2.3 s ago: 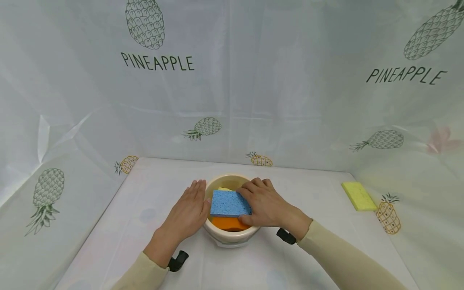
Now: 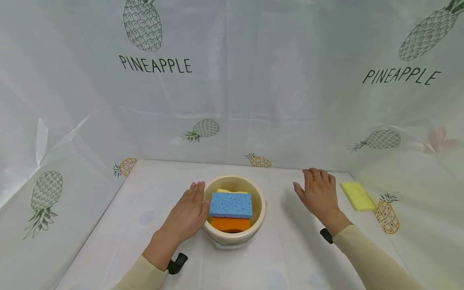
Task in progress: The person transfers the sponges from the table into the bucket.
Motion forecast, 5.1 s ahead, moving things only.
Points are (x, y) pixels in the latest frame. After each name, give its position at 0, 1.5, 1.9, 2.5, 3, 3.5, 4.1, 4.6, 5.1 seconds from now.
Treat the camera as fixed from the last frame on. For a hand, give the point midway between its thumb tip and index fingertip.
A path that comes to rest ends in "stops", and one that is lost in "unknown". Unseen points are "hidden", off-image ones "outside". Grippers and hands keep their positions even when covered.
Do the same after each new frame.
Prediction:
yellow sponge: (357, 196) (355, 192) (354, 192) (344, 194) (344, 195) (340, 194) (334, 190) (325, 188) (314, 184)
right hand: (305, 180) (363, 209) (362, 210) (354, 212) (356, 209) (352, 207) (346, 202) (339, 198) (327, 192)

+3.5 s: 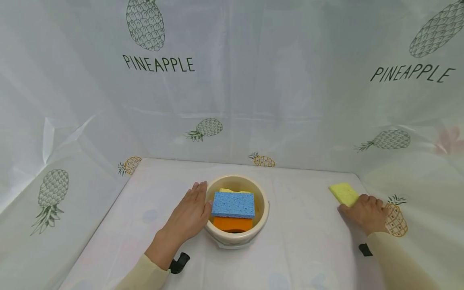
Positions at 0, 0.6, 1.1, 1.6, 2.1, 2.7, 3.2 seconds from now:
yellow sponge: (346, 195) (339, 191) (330, 189) (319, 184) (307, 181) (297, 177) (268, 174)
right hand: (359, 209) (352, 204) (345, 199) (333, 194) (321, 189) (309, 184) (282, 180)

